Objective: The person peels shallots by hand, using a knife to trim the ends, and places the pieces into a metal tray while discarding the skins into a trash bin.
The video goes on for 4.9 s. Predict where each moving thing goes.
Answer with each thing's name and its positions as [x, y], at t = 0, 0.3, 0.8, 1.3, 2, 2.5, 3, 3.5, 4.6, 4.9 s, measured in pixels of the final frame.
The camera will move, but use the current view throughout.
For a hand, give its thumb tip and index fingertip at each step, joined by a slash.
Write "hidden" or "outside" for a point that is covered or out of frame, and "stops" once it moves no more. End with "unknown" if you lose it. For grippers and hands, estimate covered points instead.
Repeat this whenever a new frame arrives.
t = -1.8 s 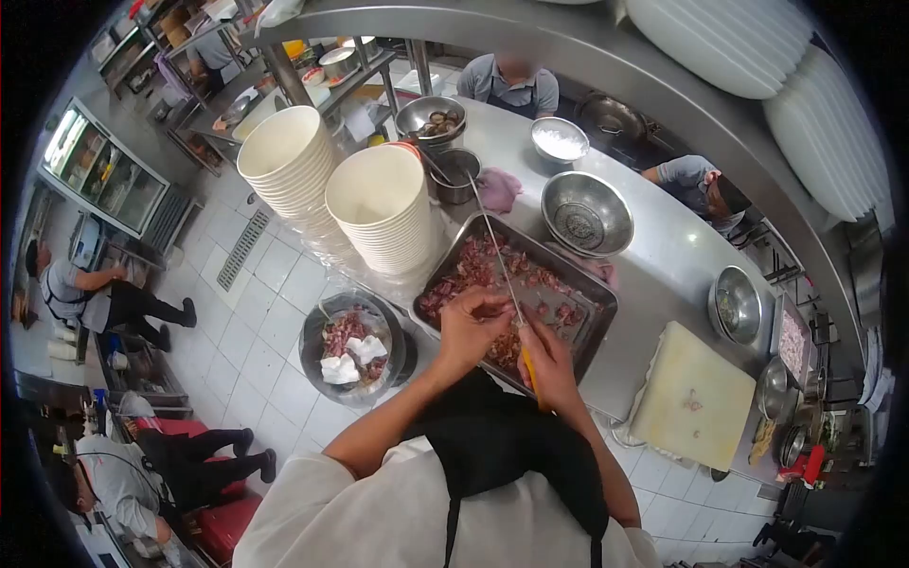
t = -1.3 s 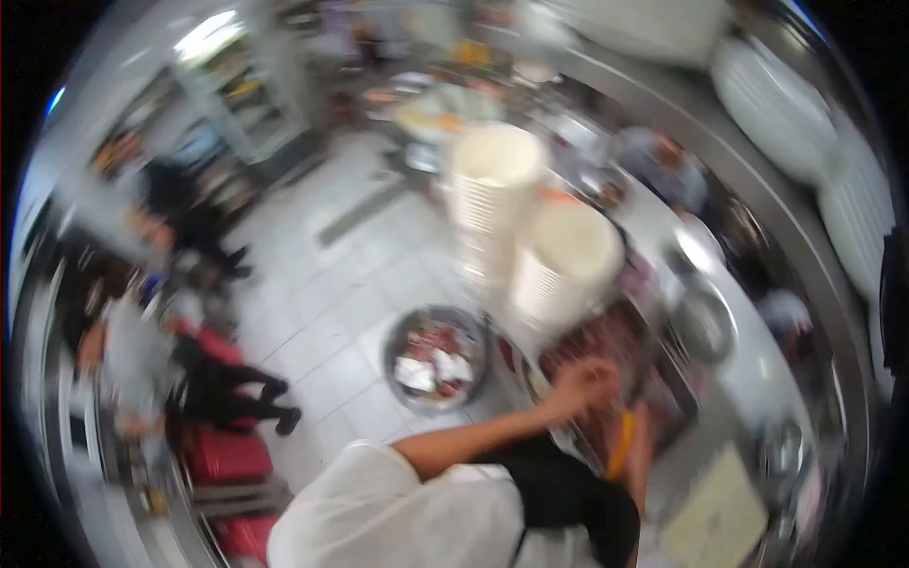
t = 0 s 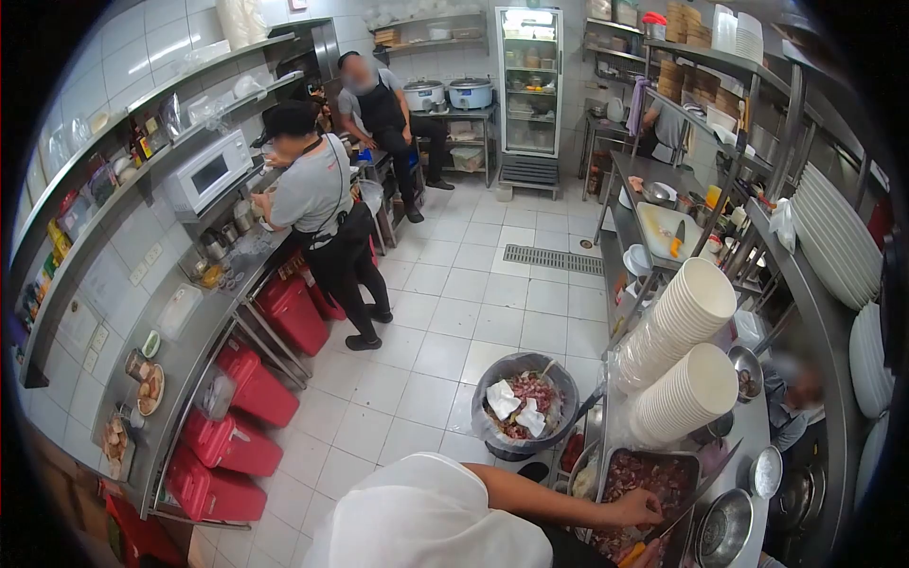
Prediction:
long knife with yellow handle: [679, 511] [680, 521] [676, 527] [675, 530] [679, 529] [676, 526] [683, 521] [683, 539] [676, 514] [683, 515]
left hand: [661, 519]/[657, 517] [659, 525]/[657, 526] [653, 531]/[656, 526] [650, 538]/[657, 530] [652, 536]/[659, 527] [650, 533]/[655, 526] [659, 531]/[657, 527] [658, 528]/[663, 526] stops
right hand: [667, 517]/[662, 517] [666, 524]/[661, 524] [663, 538]/[657, 538] [662, 543]/[655, 542] [664, 547]/[652, 547] [656, 551]/[639, 552] [656, 554]/[634, 559] [664, 564]/outside [655, 543]/[660, 527] [661, 545]/[642, 549]

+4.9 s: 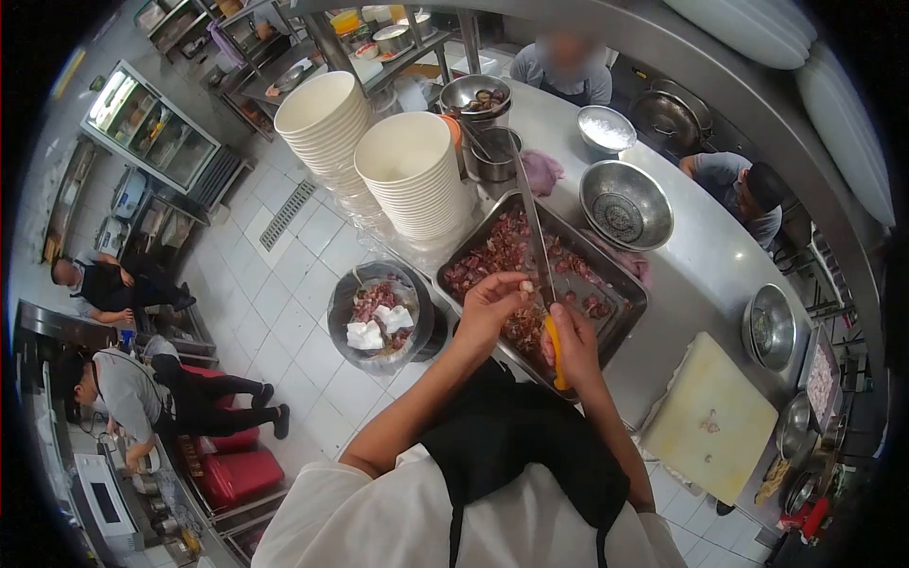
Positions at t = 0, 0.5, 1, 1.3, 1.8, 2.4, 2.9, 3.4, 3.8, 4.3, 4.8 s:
long knife with yellow handle: [540, 260] [547, 259] [534, 259] [522, 268] [533, 260] [527, 267] [526, 270] [530, 264] [529, 266] [532, 264] [531, 291]
right hand: [556, 305]/[547, 325] [561, 303]/[548, 323] [549, 307]/[538, 302] [540, 311]/[535, 291] [549, 304]/[535, 322] [544, 308]/[540, 287] [538, 310]/[533, 288] [546, 309]/[530, 314] [546, 315]/[535, 296] [546, 317]/[539, 293] [546, 315]/[536, 331]

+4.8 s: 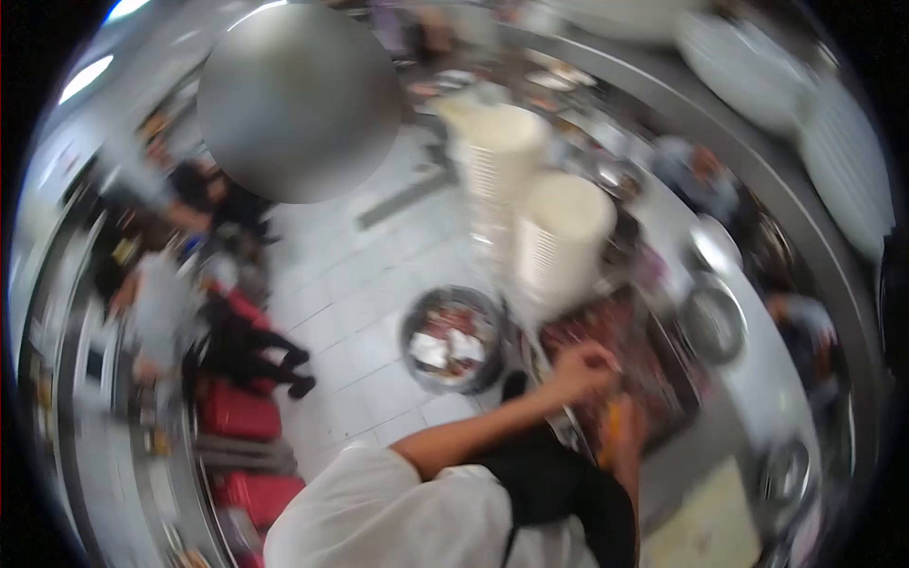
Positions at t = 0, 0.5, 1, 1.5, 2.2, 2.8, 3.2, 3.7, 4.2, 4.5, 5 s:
long knife with yellow handle: [622, 372] [634, 347] [650, 346] [641, 350] [643, 370] [647, 370] [641, 378] [631, 397] [639, 401] [633, 399] [630, 410]
small pale shallot: hidden hidden hidden hidden [624, 374] [611, 374] [597, 376] [605, 379] [612, 381] [600, 376] [639, 394]
left hand: [607, 380]/[611, 368] [608, 377]/[610, 362] [625, 373]/[626, 366] [617, 378]/[624, 364] [617, 374]/[622, 367] [611, 378]/[621, 369] [598, 379]/[610, 364] [614, 383]/[618, 386] [610, 376]/[618, 376] [605, 379]/[610, 372] [646, 401]/[650, 397]
right hand: [627, 396]/[612, 408] [628, 399]/[621, 411] [636, 399]/[624, 396] [640, 401]/[623, 419] [632, 407]/[622, 402] [636, 413]/[638, 394] [641, 404]/[635, 392] [632, 413]/[616, 408] [641, 423]/[628, 413] stops

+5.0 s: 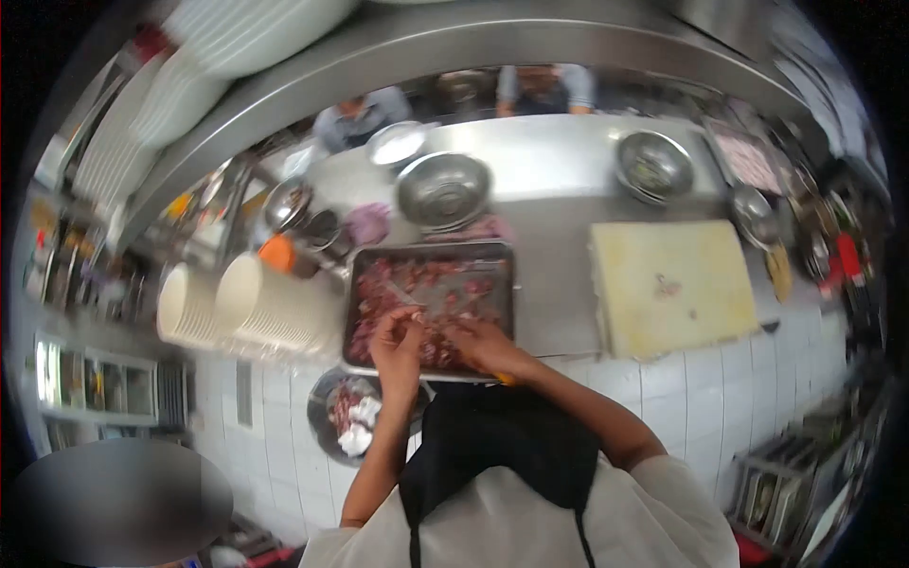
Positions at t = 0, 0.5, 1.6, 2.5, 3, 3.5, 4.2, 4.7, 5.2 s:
long knife with yellow handle: [438, 328] [436, 338] [465, 309] [455, 340] [426, 313] [373, 313] [382, 309] [398, 301] [399, 297]
small pale shallot: [418, 317] [660, 277] stops
small purple shallot: hidden hidden hidden hidden [410, 301] [403, 314] [395, 331] [390, 317] [389, 318]
left hand: [418, 318]/[417, 312] [643, 301]/[644, 293] [406, 278]/[404, 264] [422, 294]/[422, 281] [408, 312]/[414, 296] [390, 325]/[392, 313] [398, 334]/[392, 321] [384, 324]/[387, 306] [392, 326]/[387, 308]
right hand: [450, 333]/[447, 333] [469, 380]/[460, 341] [472, 321]/[475, 338] [450, 348]/[462, 341] [434, 340]/[445, 326] [394, 355]/[404, 324] [388, 339]/[403, 320] [410, 316]/[406, 350] [407, 320]/[410, 343]

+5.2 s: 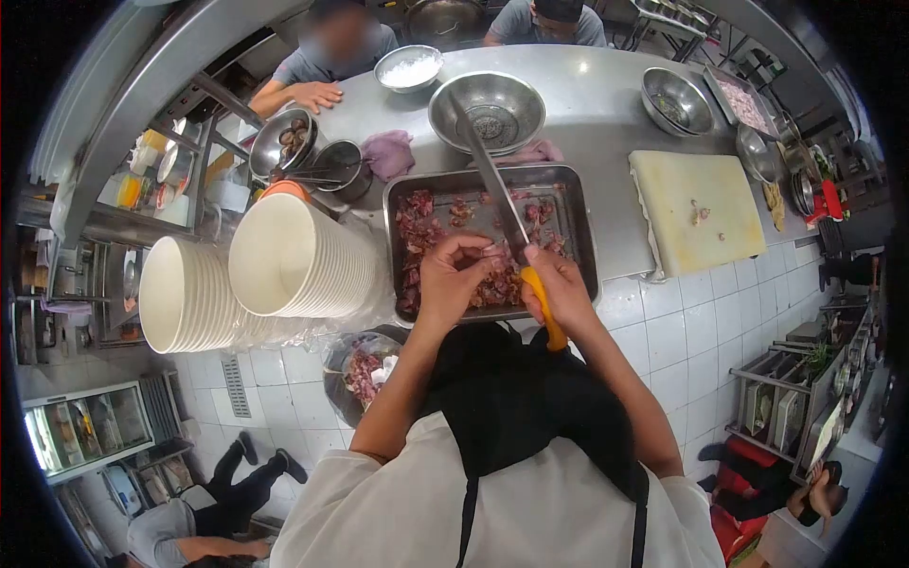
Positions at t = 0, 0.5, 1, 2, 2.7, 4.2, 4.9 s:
long knife with yellow handle: [511, 224] [505, 240] [486, 235] [506, 232] [455, 237] [451, 230] [494, 221]
small purple shallot: [493, 251] [468, 247] [472, 242] [477, 246] hidden hidden [488, 256]
left hand: [497, 261]/[489, 240] [481, 255]/[475, 240] [467, 248]/[468, 232] [469, 250]/[474, 233] [465, 250]/[468, 236] [483, 259]/[479, 240] [476, 257]/[479, 241]
right hand: [531, 249]/[527, 277] [519, 257]/[507, 271] [511, 268]/[503, 258] [522, 250]/[513, 237] [500, 287]/[499, 242] [499, 286]/[502, 233] [531, 255]/[531, 297]

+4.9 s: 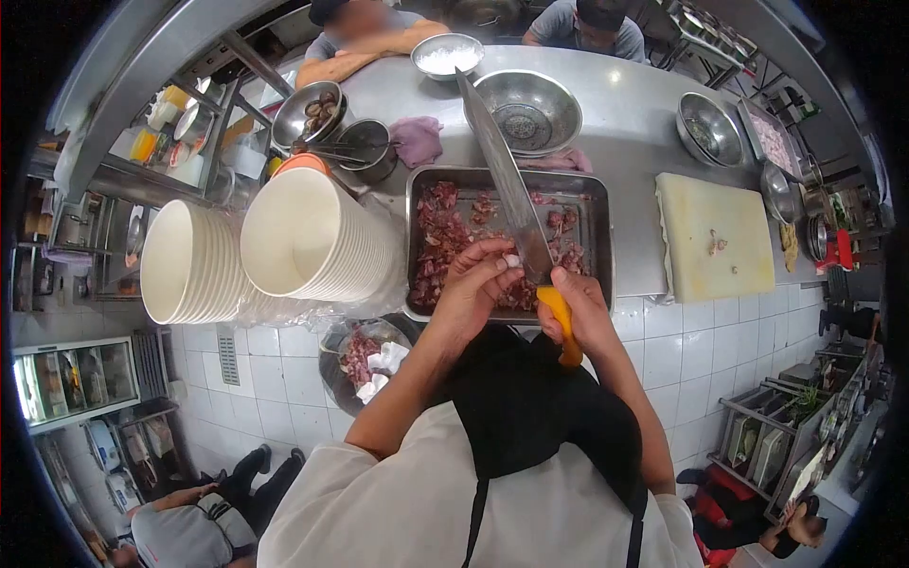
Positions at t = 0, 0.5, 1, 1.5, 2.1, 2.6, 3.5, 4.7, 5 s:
long knife with yellow handle: [525, 227] [535, 223] [533, 221] [493, 233] [534, 216] [496, 239] [515, 239] [487, 242] [500, 230]
right hand: [559, 267]/[552, 310] [568, 261]/[558, 312] [562, 271]/[542, 283] [537, 299]/[530, 257] [560, 275]/[545, 253] [539, 308]/[540, 259] [551, 304]/[535, 273] [533, 306]/[543, 249] [536, 296]/[543, 245]

